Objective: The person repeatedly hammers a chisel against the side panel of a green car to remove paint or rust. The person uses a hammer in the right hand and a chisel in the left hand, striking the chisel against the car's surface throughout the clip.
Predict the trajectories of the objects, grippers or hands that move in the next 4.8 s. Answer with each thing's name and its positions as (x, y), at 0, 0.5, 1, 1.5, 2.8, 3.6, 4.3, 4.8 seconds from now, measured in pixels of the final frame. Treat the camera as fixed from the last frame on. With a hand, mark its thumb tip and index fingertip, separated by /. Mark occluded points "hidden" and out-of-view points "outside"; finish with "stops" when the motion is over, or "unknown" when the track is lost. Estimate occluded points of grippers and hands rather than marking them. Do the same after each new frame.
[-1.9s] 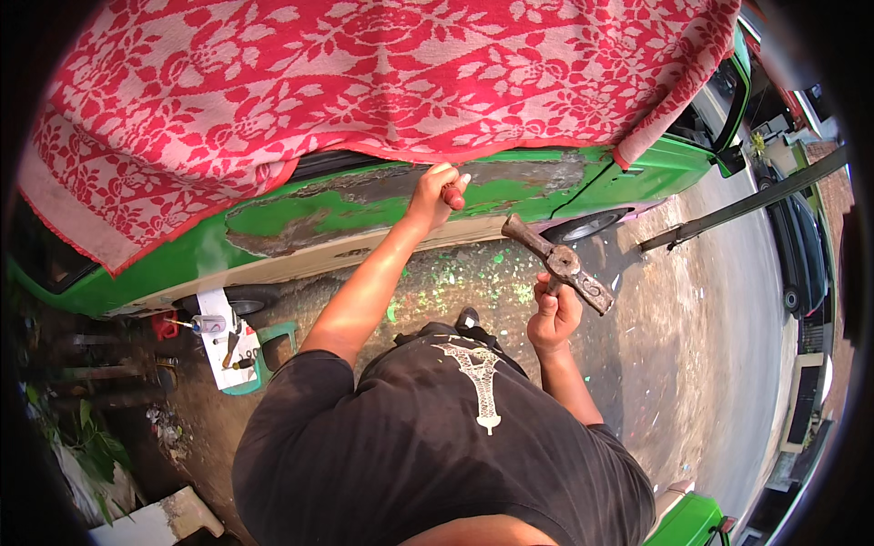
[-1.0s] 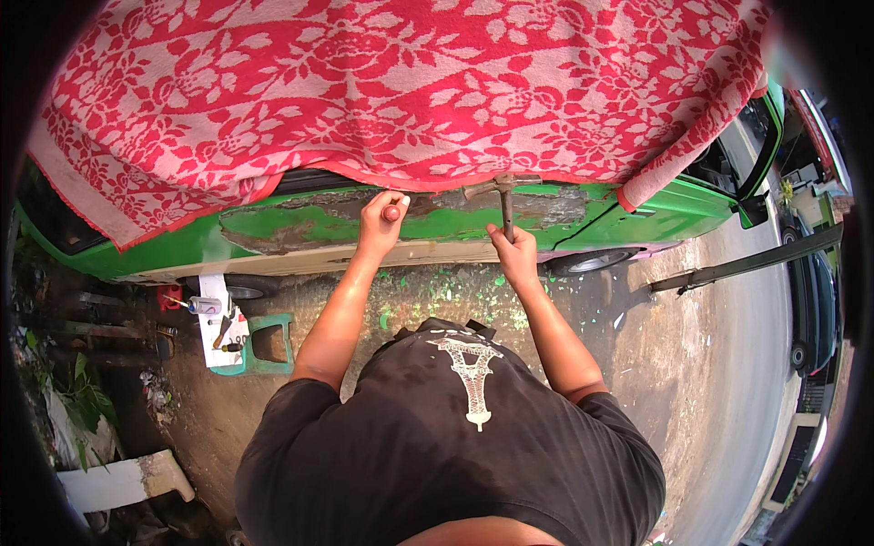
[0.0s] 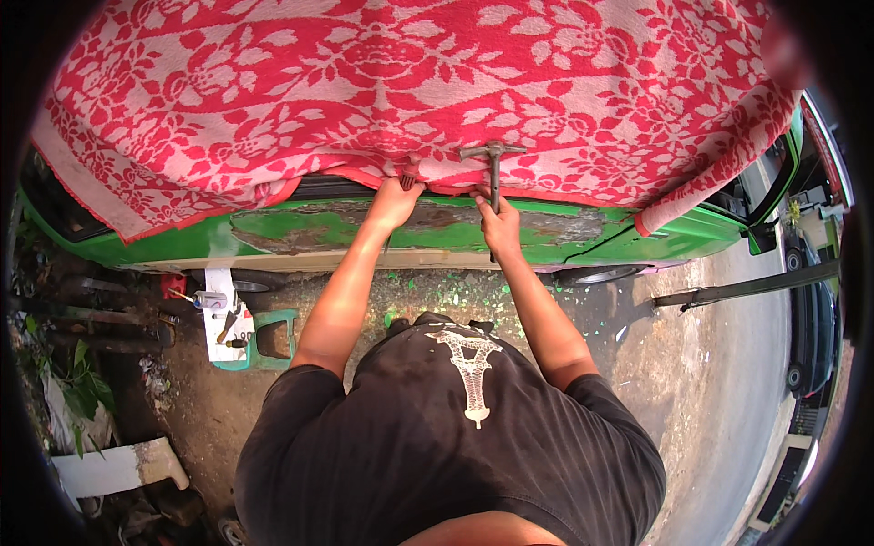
metal hammer with dark handle: (494, 175) (517, 188) (525, 241) (531, 273) (474, 286) (547, 286) (523, 283) (518, 290)
red-handled chisel: (407, 182) (397, 213) (397, 246) (425, 262) (438, 233) (433, 265) (448, 257) (456, 239)
left hand: (421, 186)/(416, 189) (419, 208)/(411, 223) (421, 233)/(408, 246) (447, 243)/(432, 251) (453, 228)/(439, 228) (452, 248)/(438, 249) (458, 239)/(450, 241) (467, 227)/(456, 229)
right hand: (478, 197)/(476, 192) (496, 214)/(494, 208) (525, 276)/(525, 263) (533, 312)/(529, 302) (487, 331)/(496, 315) (537, 333)/(538, 316) (531, 328)/(533, 311) (533, 326)/(536, 309)

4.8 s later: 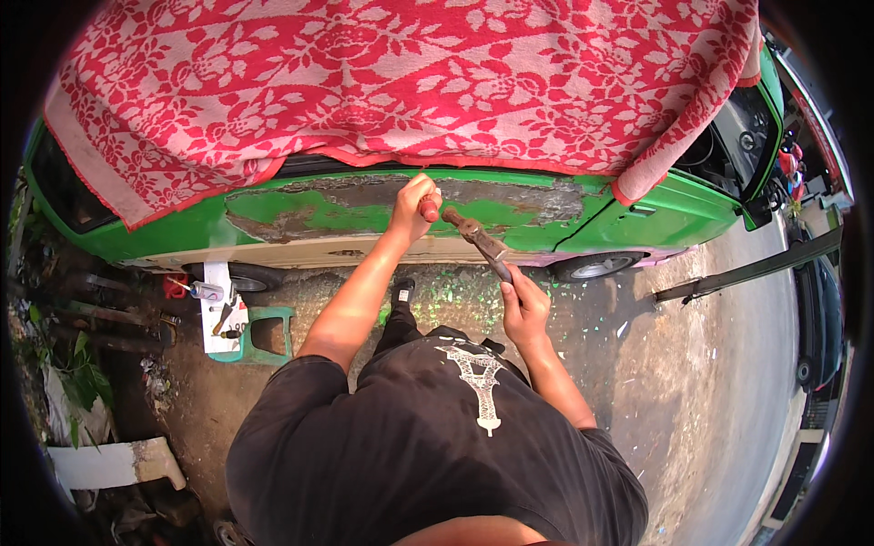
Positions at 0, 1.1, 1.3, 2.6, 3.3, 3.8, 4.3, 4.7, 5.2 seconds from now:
metal hammer with dark handle: (486, 247) (523, 234) (516, 232) (517, 242) (516, 227) (517, 234) (514, 234) (525, 218) (501, 236)
red-handled chisel: (429, 206) (426, 233) (425, 232) (421, 235) (431, 207) (422, 227) (416, 229) (422, 201) (417, 235)
left hand: (439, 195)/(428, 196) (440, 215)/(427, 216) (439, 213)/(426, 214) (435, 215)/(422, 219) (441, 196)/(428, 196) (433, 211)/(420, 214) (432, 207)/(418, 210) (435, 186)/(422, 190) (433, 215)/(419, 220)
right hand: (505, 285)/(507, 267) (523, 277)/(529, 257) (519, 275)/(524, 259) (524, 281)/(528, 264) (521, 274)/(524, 256) (523, 277)/(526, 261) (520, 279)/(524, 264) (518, 267)/(518, 245) (513, 278)/(516, 263)

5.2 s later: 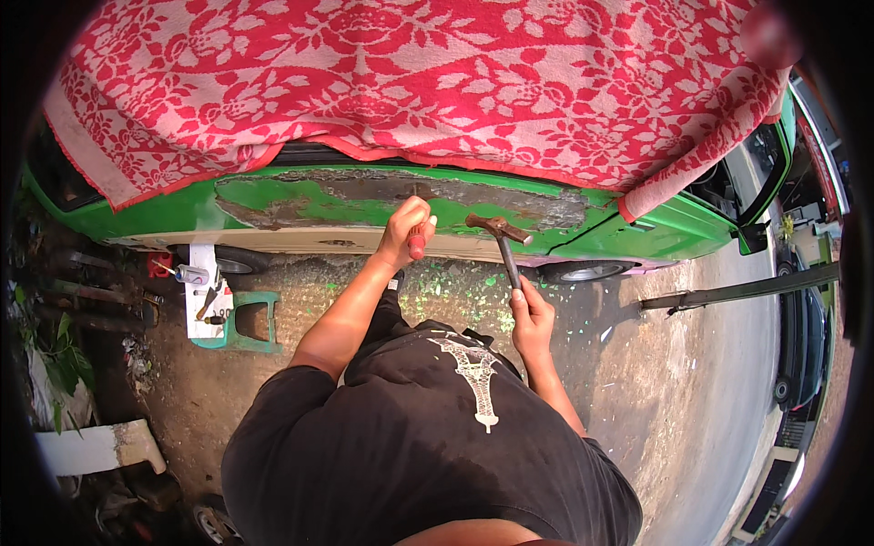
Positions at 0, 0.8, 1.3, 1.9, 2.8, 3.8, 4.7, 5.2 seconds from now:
metal hammer with dark handle: (504, 246) (535, 255) (529, 241) (521, 234) (531, 224) (520, 196) (531, 190) (529, 200)
red-handled chisel: (417, 238) (440, 208) (431, 231) (430, 216) (411, 224) (415, 178) (413, 235) (416, 230)
left hand: (434, 218)/(420, 222) (446, 197)/(435, 196) (443, 214)/(429, 216) (443, 198)/(428, 201) (430, 205)/(416, 210) (433, 174)/(420, 180) (430, 212)/(416, 214) (432, 207)/(419, 209)
right hand: (513, 290)/(516, 274) (522, 291)/(524, 271) (529, 289)/(532, 273) (526, 284)/(529, 266) (530, 277)/(532, 257) (526, 257)/(527, 234) (534, 246)/(535, 225) (534, 254)/(535, 235)

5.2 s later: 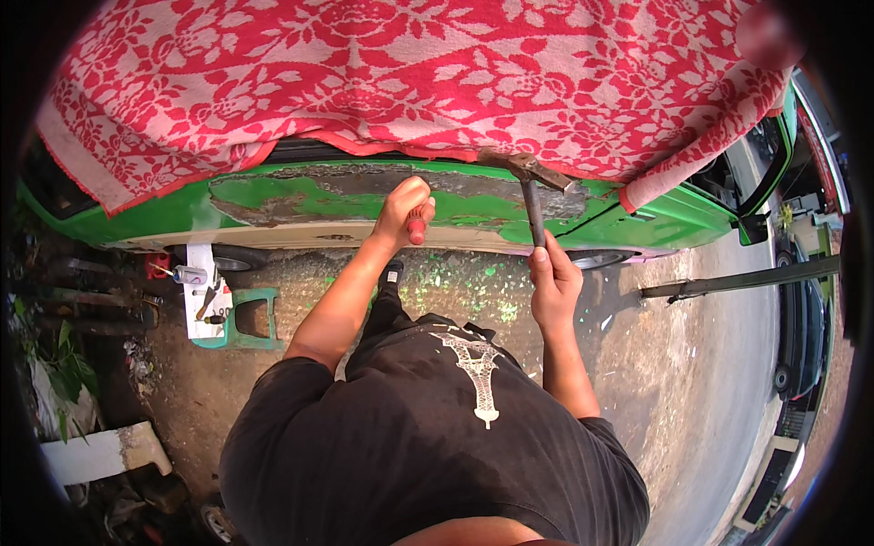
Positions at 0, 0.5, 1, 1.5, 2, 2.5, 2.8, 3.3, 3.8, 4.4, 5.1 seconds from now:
metal hammer with dark handle: (530, 194) (523, 238) (486, 197) (536, 213) (526, 214) (494, 276) (548, 223) (545, 212) (535, 211) (462, 277) (512, 249)
red-handled chisel: (415, 225) (433, 190) (425, 164) (410, 234) (410, 231) (420, 194) (418, 179) (411, 235) (406, 228) (417, 208) (404, 232)
left hand: (430, 201)/(418, 205) (440, 184)/(433, 183) (436, 166)/(425, 170) (427, 207)/(415, 213) (425, 204)/(414, 209) (433, 180)/(422, 184) (431, 172)/(423, 173) (427, 209)/(413, 216) (424, 203)/(411, 210) (432, 190)/(418, 194) (425, 212)/(410, 217)
right hand: (536, 250)/(536, 230) (515, 279)/(520, 258) (511, 252)/(515, 230) (536, 264)/(537, 245) (529, 265)/(532, 247) (506, 277)/(511, 254) (528, 268)/(533, 243) (540, 266)/(543, 246) (535, 264)/(536, 246) (492, 290)/(497, 269) (519, 293)/(525, 273)

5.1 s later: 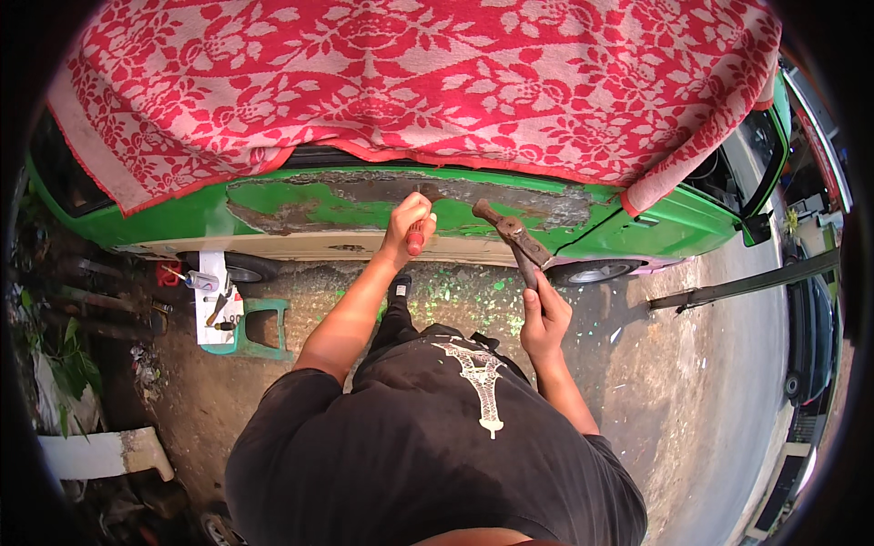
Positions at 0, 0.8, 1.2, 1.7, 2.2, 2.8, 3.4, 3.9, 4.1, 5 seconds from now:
metal hammer with dark handle: (518, 246) (513, 231) (511, 227) (520, 226) (548, 204) (529, 222) (530, 221) (501, 216) (509, 234) (485, 267)
red-handled chisel: (415, 235) (406, 228) (402, 228) (405, 227) (412, 188) (406, 236) (404, 230) (420, 208) (421, 193) (398, 263)
left hand: (435, 216)/(421, 221) (425, 209)/(412, 215) (423, 209)/(409, 214) (426, 207)/(411, 213) (433, 178)/(418, 184) (426, 212)/(412, 219) (422, 207)/(410, 213) (432, 192)/(420, 197) (435, 178)/(422, 185) (418, 244)/(407, 252)
right hand: (526, 288)/(532, 269) (520, 277)/(527, 257) (521, 275)/(525, 255) (526, 276)/(530, 256) (529, 258)/(533, 225) (534, 274)/(534, 255) (535, 273)/(536, 254) (518, 269)/(519, 247) (511, 265)/(515, 240) (501, 305)/(500, 293)

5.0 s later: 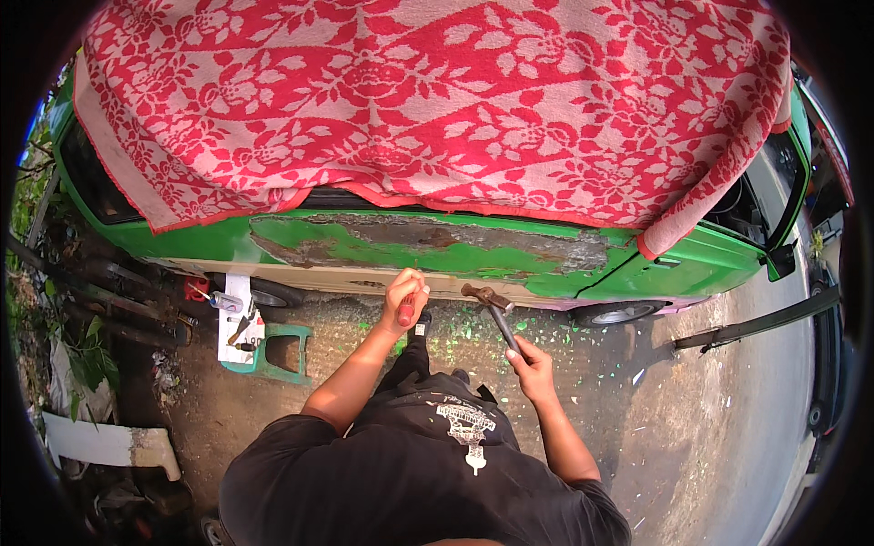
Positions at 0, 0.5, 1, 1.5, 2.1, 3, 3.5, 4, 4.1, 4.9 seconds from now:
metal hammer with dark handle: (494, 313) (523, 293) (517, 288) (510, 284) (486, 288) (527, 299) (500, 296) (472, 298) (489, 301) (515, 297)
red-handled chisel: (407, 306) (410, 281) (414, 278) (428, 273) (444, 243) (412, 278) (418, 267) (426, 247) (424, 262) (410, 275)
left hand: (427, 288)/(415, 296) (435, 257)/(420, 266) (435, 255)/(421, 263) (443, 251)/(430, 255) (452, 226)/(438, 235) (434, 257)/(420, 260) (439, 248)/(424, 252) (444, 233)/(431, 238) (443, 245)/(429, 250) (432, 253)/(419, 257)
right hand: (508, 351)/(509, 339) (520, 334)/(517, 334) (514, 329)/(511, 330) (509, 328)/(505, 328) (494, 339)/(500, 327) (517, 353)/(516, 350) (498, 351)/(499, 346) (482, 342)/(490, 334) (492, 347)/(498, 338) (510, 347)/(511, 345)

